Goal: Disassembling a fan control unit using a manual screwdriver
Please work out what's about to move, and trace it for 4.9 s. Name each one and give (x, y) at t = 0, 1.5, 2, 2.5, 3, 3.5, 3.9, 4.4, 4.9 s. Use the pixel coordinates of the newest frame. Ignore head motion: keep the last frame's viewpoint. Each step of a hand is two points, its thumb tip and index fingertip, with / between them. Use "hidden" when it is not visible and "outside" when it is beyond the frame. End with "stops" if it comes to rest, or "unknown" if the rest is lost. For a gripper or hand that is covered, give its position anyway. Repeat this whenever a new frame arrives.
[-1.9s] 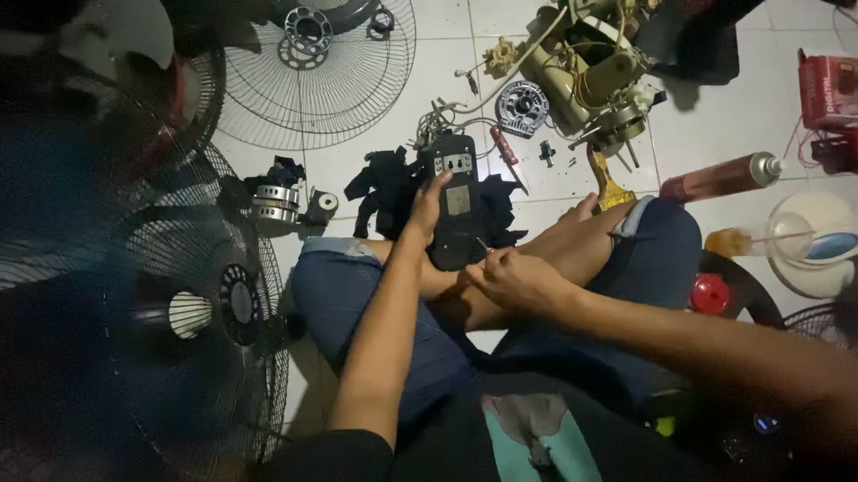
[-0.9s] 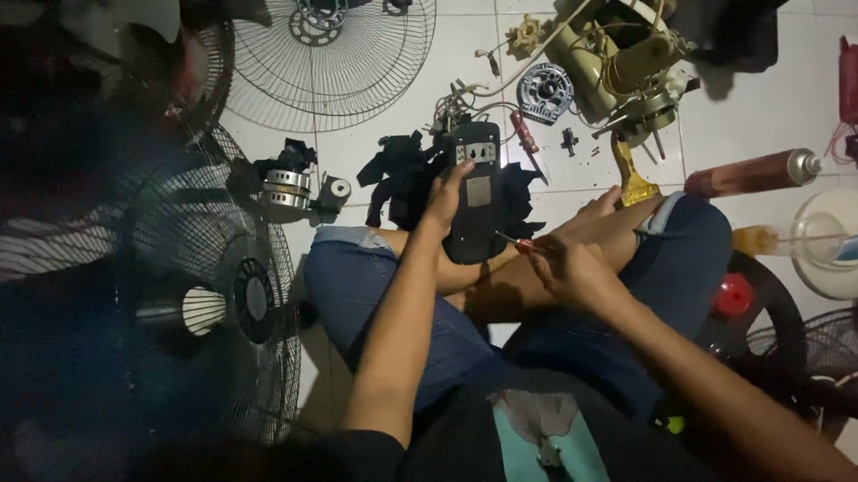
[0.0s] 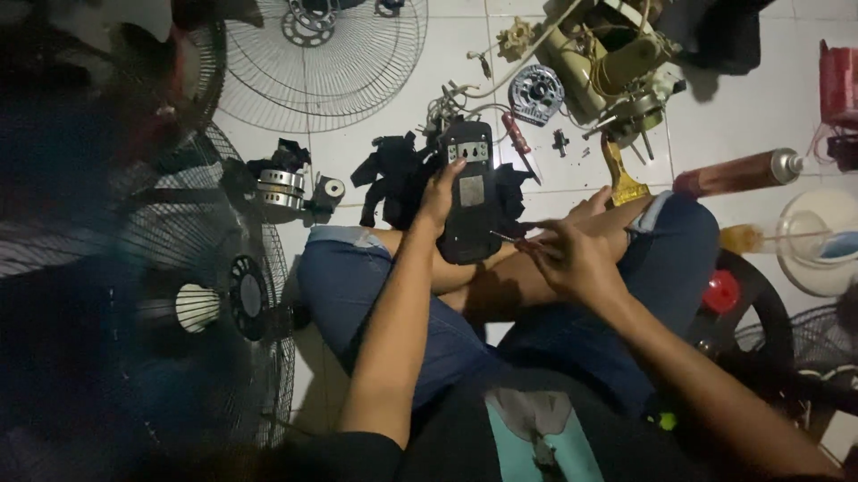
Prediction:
right hand: (527, 258)/(531, 228) (526, 259)/(519, 248) (531, 246)/(532, 222) (521, 260)/(526, 207) (545, 252)/(529, 224) (540, 260)/(529, 227) (528, 250)/(519, 224) (524, 256)/(532, 221) (538, 253)/(531, 228)

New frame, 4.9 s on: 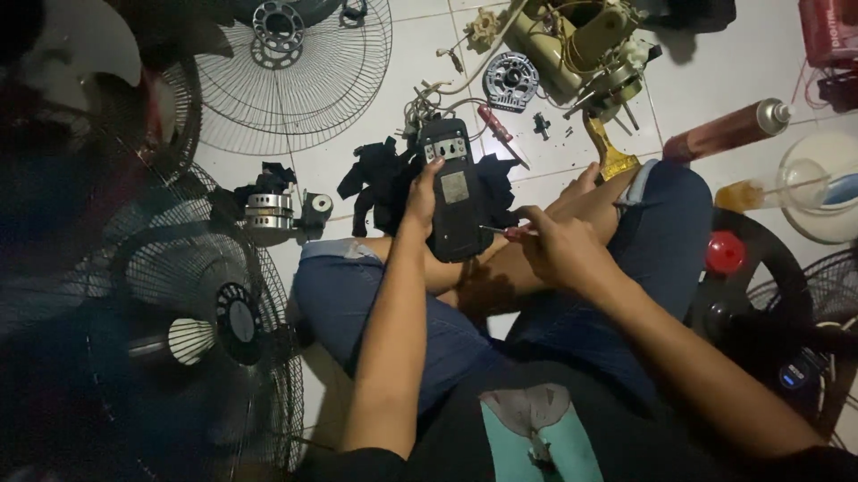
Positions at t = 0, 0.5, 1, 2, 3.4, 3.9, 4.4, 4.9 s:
red-handled screwdriver: (512, 233) (510, 232) (532, 201) (479, 249) (467, 243) (471, 246) (464, 237) (471, 234)
right hand: (528, 242)/(518, 218) (525, 245)/(513, 225) (542, 223)/(538, 202) (486, 263)/(492, 254) (496, 260)/(467, 250) (481, 262)/(476, 247) (468, 245)/(459, 198) (480, 230)/(499, 219)

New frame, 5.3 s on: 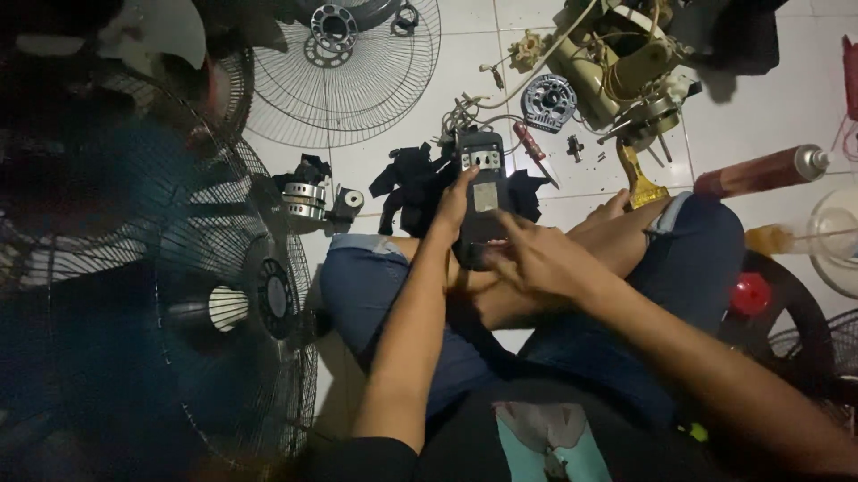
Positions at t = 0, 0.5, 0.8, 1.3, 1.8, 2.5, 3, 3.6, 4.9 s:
red-handled screwdriver: (496, 244) (497, 245) (501, 239) (498, 240) (498, 240) (498, 241) (499, 245) (500, 241) (536, 180)
right hand: (499, 267)/(490, 213) (487, 268)/(487, 215) (517, 247)/(507, 207) (509, 252)/(498, 218) (504, 241)/(519, 201) (498, 252)/(496, 219) (503, 259)/(499, 225) (514, 247)/(519, 228) (531, 192)/(539, 178)

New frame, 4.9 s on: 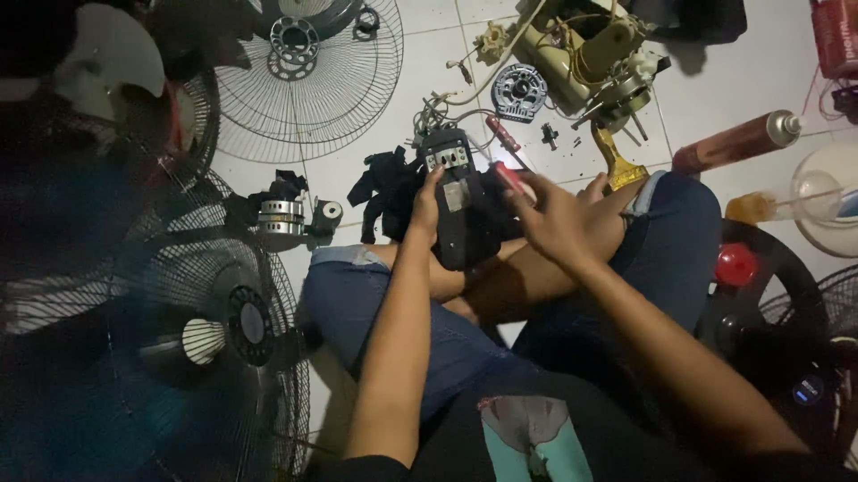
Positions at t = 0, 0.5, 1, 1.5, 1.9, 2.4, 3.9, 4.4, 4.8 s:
red-handled screwdriver: (508, 178) (503, 185) (502, 182) (506, 170) (498, 171) (505, 169) (494, 173) (493, 167) (495, 166)
right hand: (504, 191)/(512, 175) (511, 196)/(513, 183) (505, 192)/(508, 180) (510, 174)/(515, 181) (514, 193)/(499, 185) (521, 150)/(529, 152) (497, 176)/(479, 145) (501, 172)/(486, 141) (509, 174)/(496, 149)

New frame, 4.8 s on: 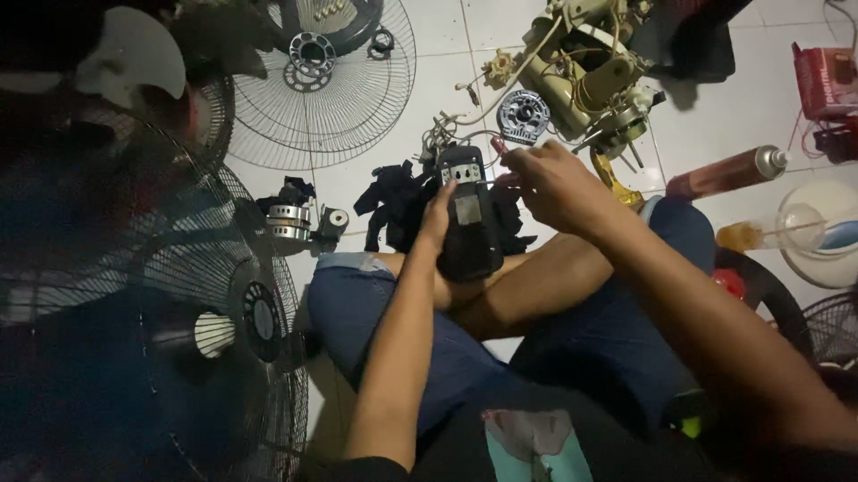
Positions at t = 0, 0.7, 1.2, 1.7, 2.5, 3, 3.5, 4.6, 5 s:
red-handled screwdriver: (504, 181) (494, 185) (479, 191) (480, 191) (486, 194) (479, 189) (482, 192) (488, 191) (514, 171)
left hand: (461, 177)/(460, 182) (448, 170)/(454, 172) (443, 171)/(454, 174) (441, 168)/(447, 175) (450, 163)/(464, 187) (448, 172)/(458, 182) (462, 165)/(488, 182) (467, 166)/(472, 171) (454, 171)/(453, 178)
right hand: (517, 189)/(506, 165) (503, 197)/(503, 184) (487, 204)/(481, 192) (483, 199)/(484, 189) (494, 207)/(485, 167) (497, 211)/(486, 203) (488, 189)/(483, 152) (490, 192)/(477, 158) (527, 177)/(522, 171)

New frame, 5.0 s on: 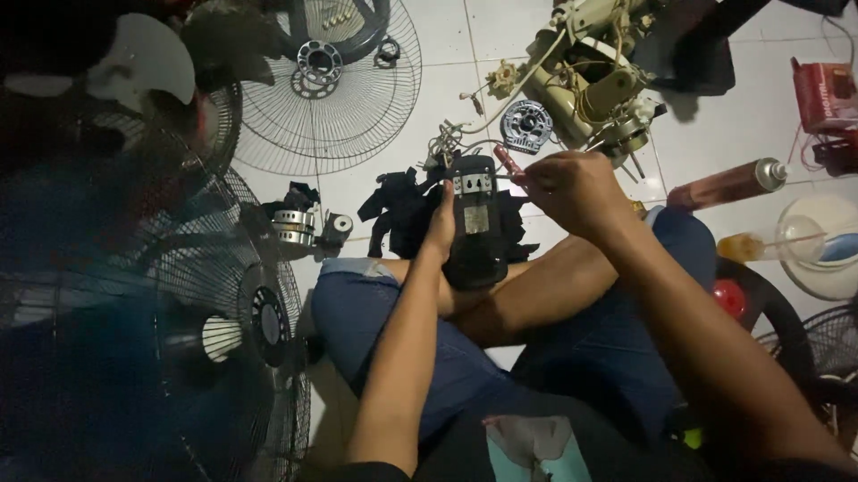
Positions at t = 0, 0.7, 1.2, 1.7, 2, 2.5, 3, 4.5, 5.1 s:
left hand: (458, 177)/(457, 183) (462, 180)/(463, 181) (481, 203)/(478, 198) stops
right hand: (530, 184)/(525, 178) (530, 189)/(528, 186) (530, 200)/(527, 195) (532, 197)/(530, 187) (532, 186)/(533, 181) (532, 201)/(530, 192) (534, 200)/(532, 190) (533, 204)/(538, 207) (529, 180)/(532, 164)

